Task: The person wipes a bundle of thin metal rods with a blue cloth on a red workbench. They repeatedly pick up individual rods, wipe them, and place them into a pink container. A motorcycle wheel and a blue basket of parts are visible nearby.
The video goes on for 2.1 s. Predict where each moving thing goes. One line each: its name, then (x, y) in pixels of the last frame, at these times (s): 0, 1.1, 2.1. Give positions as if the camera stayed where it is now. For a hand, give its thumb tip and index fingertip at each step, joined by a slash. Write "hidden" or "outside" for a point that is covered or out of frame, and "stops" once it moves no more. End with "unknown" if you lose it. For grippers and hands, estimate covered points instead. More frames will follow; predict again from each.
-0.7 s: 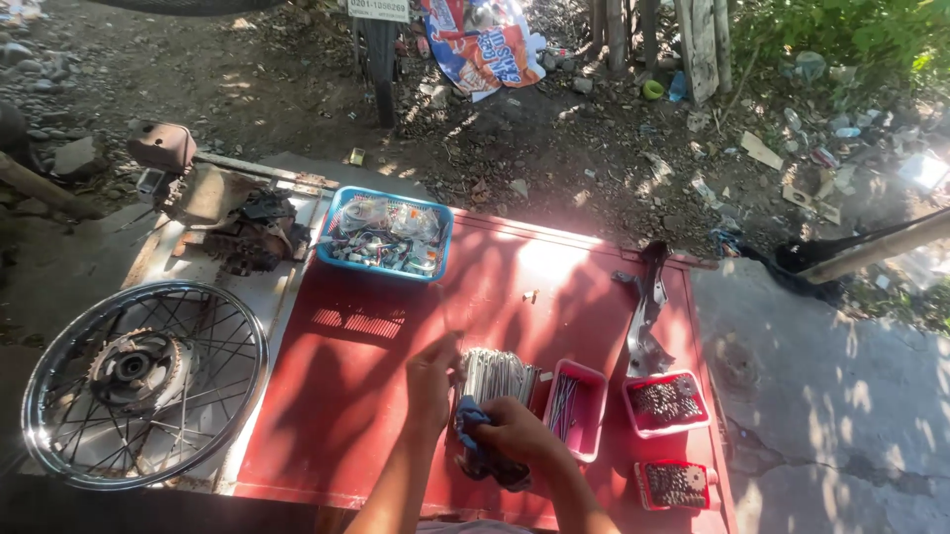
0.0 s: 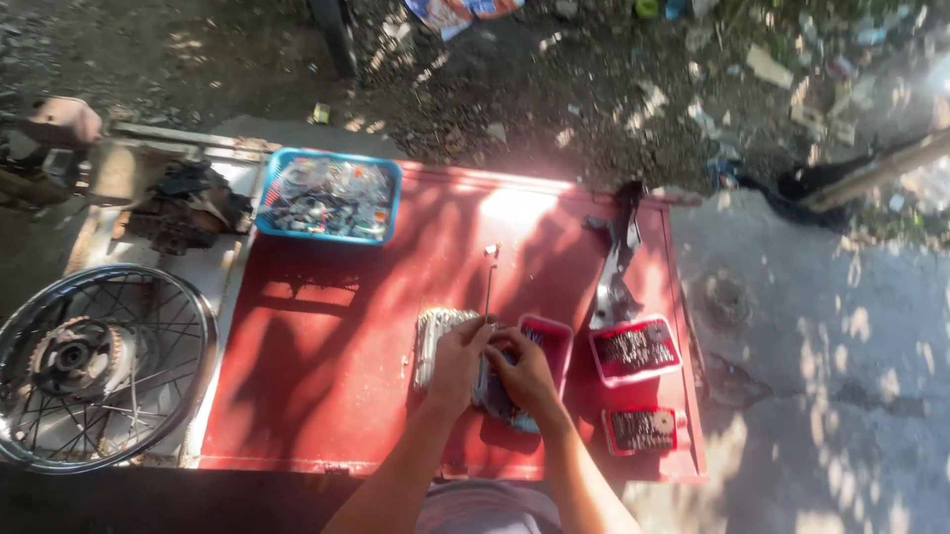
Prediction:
blue cloth: (508, 400) (535, 411) (472, 394)
thin metal rod: (487, 301) (522, 355) hidden
left hand: (484, 326)/(490, 315) (522, 372)/(513, 370) (455, 367)/(444, 349)
right hand: (483, 352)/(484, 345) (517, 371)/(518, 375) (470, 355)/(465, 352)

